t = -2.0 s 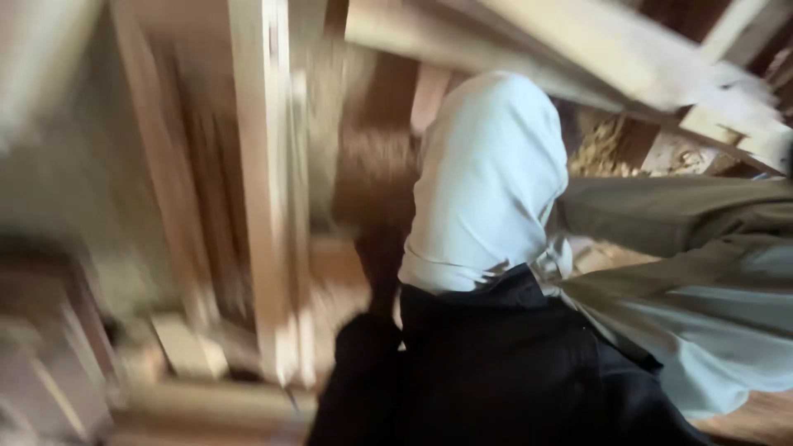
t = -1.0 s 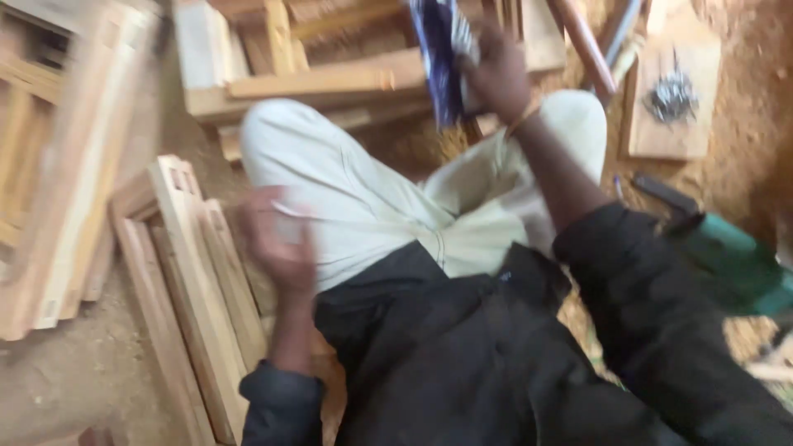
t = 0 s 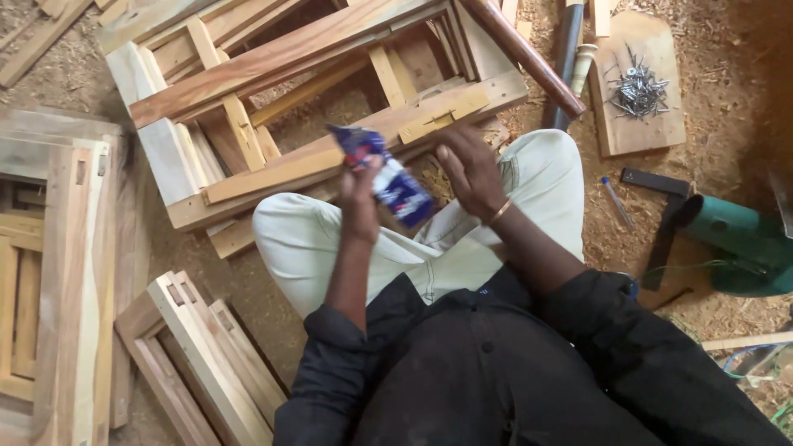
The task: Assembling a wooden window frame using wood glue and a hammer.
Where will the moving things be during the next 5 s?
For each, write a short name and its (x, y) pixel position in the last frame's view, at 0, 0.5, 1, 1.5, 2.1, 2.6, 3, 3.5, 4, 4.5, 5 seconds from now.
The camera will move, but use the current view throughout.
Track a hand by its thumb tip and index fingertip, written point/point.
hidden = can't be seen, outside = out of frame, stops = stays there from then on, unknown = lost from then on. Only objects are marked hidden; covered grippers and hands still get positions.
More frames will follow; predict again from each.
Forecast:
blue glue pouch: (384, 176) (351, 190) (407, 194) (410, 191) (415, 182) (426, 170) (414, 185) (452, 103) (439, 78) (436, 73) (440, 78)
short notched wooden piece: (444, 114) (542, 109) (562, 162) (587, 227) stops
hammer with wooden handle: (520, 50) (520, 50) (491, 17) (567, 70) (557, 83) stops
left hand: (378, 162)/(377, 149) (342, 172)/(351, 156) (406, 172)/(407, 151) (392, 175)/(412, 147) (403, 180)/(417, 142) (385, 173)/(400, 156) (375, 169)/(391, 149) (379, 145)/(371, 144) (412, 100)/(410, 97) stops
right hand: (438, 156)/(431, 136) (541, 140)/(560, 126) (536, 108)/(560, 73) (583, 142)/(590, 108) (416, 190)/(425, 134) (447, 156)/(441, 134) (448, 161)/(446, 144) (473, 147)/(477, 124) (486, 108)/(496, 97) (493, 78)/(497, 77) (491, 89)/(499, 87)

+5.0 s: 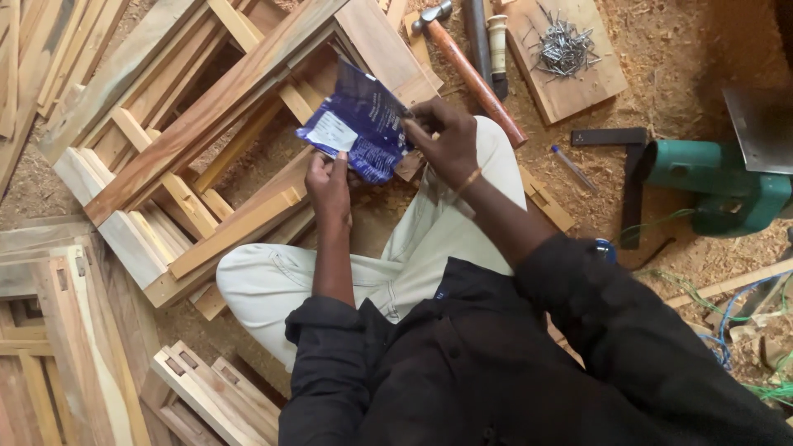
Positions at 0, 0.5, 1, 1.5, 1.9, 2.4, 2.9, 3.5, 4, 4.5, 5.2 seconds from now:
blue glue pouch: (357, 124) (376, 197) (405, 248) (412, 238) (416, 227) (415, 227) (366, 86) (362, 76) (392, 96) (392, 110) (403, 124)
black metal try square: (634, 152) (634, 152) (634, 152) (634, 152) (634, 152) (634, 152) (634, 152) (634, 152) (637, 146) (609, 161) outside
left hand: (341, 151)/(341, 148) (373, 209)/(369, 180) (393, 224)/(388, 216) (381, 218)/(378, 206) (382, 215)/(381, 206) (381, 221)/(384, 206) (349, 120)/(305, 114) (352, 108)/(314, 80) (373, 117)/(343, 81) (355, 125)/(339, 101) (356, 120)/(355, 109)
right hand: (405, 122)/(412, 117) (398, 210)/(402, 194) (407, 225)/(410, 213) (420, 220)/(422, 205) (423, 210)/(419, 200) (429, 204)/(423, 196) (414, 114)/(416, 112) (522, 144)/(525, 128) (593, 161)/(596, 143) (583, 164)/(587, 151) (635, 99)/(653, 62)

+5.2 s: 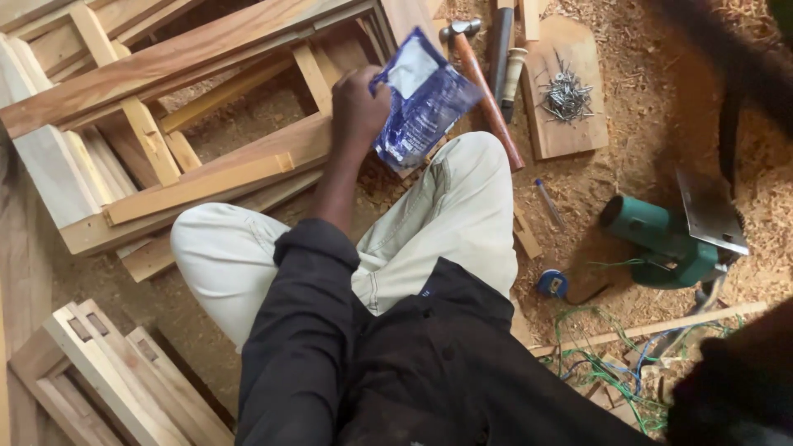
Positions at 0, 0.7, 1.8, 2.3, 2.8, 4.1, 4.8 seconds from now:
blue glue pouch: (424, 102) (420, 97) (411, 87) (420, 98) (417, 89) (456, 111) (450, 107)
black metal try square: (734, 56) (440, 41) (437, 58) (444, 51) (452, 22) (471, 45) (447, 80)
left hand: (380, 83)/(381, 71) (380, 61)/(375, 55) (414, 1)/(412, 1) (410, 17)/(409, 9) (428, 37)/(424, 30) (452, 36)/(446, 35) (461, 39)/(465, 31)
right hand: (655, 140)/(679, 111) (446, 67)/(439, 37) (444, 90)/(432, 62) (450, 73)/(442, 49) (458, 53)/(449, 25) (465, 83)/(457, 40) (442, 106)/(439, 86)

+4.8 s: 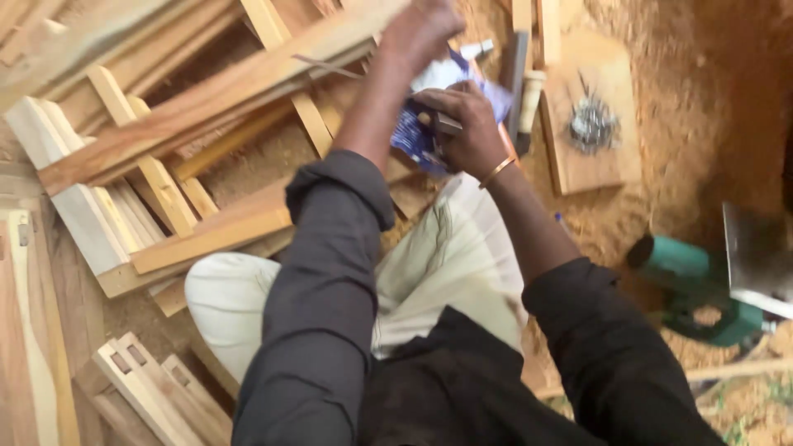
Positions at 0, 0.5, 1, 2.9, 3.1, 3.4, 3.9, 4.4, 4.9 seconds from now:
blue glue pouch: (444, 109) (459, 85) (453, 98) (480, 80) (486, 64) (468, 70) (462, 85) (469, 76) (457, 89)
black metal try square: (419, 99) (409, 70) (411, 81) (424, 99) (420, 97) (396, 97) (411, 72) (413, 90) (415, 112)
left hand: (447, 36)/(451, 28) (362, 85)/(357, 92) (389, 98)/(379, 99) unknown
right hand: (423, 121)/(417, 101) (421, 91)/(408, 66) (426, 97)/(412, 81) (436, 116)/(424, 94) (432, 114)/(420, 91) (412, 110)/(396, 86) (430, 88)/(416, 72) (430, 115)/(412, 88) (432, 124)/(411, 110)

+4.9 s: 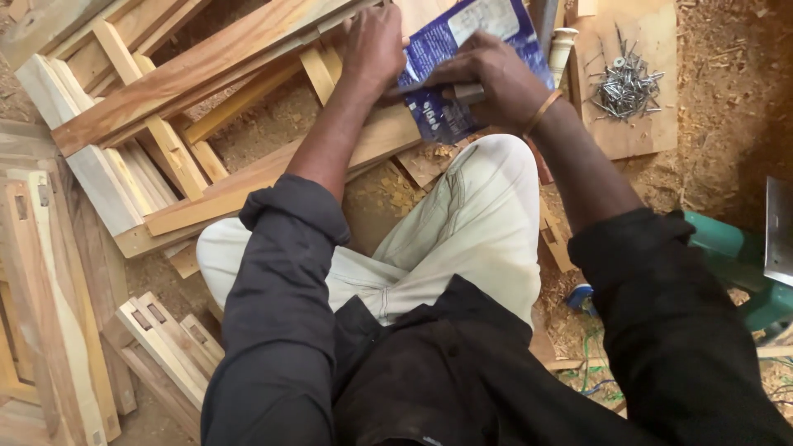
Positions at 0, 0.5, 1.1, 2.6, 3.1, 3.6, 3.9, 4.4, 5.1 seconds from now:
blue glue pouch: (473, 64) (468, 69) (396, 71) hidden hidden (401, 73) (350, 89) (346, 174) (371, 229)
black metal try square: (431, 84) (433, 94) (471, 51) (418, 78) (426, 60) (600, 205) (571, 203) (560, 246) (560, 246)
left hand: (405, 43)/(395, 37) (394, 38)/(397, 35) (338, 109)/(336, 106) unknown
right hand: (447, 98)/(427, 82) (445, 115)/(428, 87) (446, 54)/(440, 31) (438, 100)/(429, 93) (435, 63)/(426, 60) (575, 174)/(581, 167) (569, 234)/(560, 215) (382, 195)/(374, 170) (400, 244)/(364, 204)

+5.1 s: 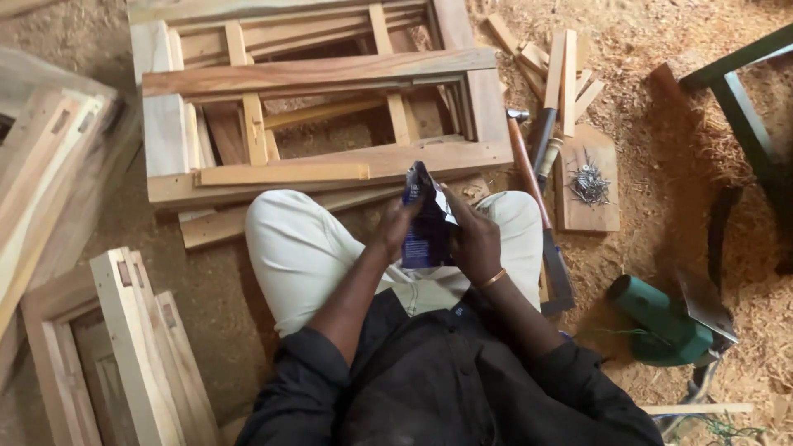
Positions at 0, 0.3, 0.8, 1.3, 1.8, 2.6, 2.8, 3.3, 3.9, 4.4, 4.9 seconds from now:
blue glue pouch: (428, 217) (411, 215) (442, 222) (448, 210) (424, 147) (414, 138) (413, 137) (409, 133) (420, 125) (318, 116) hidden
left hand: (423, 200)/(431, 202) (403, 187)/(424, 184) (441, 202)/(439, 192) (443, 190)/(434, 185) (430, 165)/(389, 139) (430, 160)/(399, 142) (430, 162)/(398, 145) (428, 159)/(397, 144) (425, 157)/(399, 146) (419, 163)/(414, 164) (416, 163)/(407, 160)
right hand: (457, 227)/(448, 183) (436, 223)/(419, 187) (449, 198)/(444, 181) (446, 175)/(436, 178) (429, 114)/(425, 123) (427, 114)/(427, 118) (427, 117)/(428, 119) (427, 111)/(433, 115) (430, 97)/(435, 94) (293, 111)/(297, 102) unknown

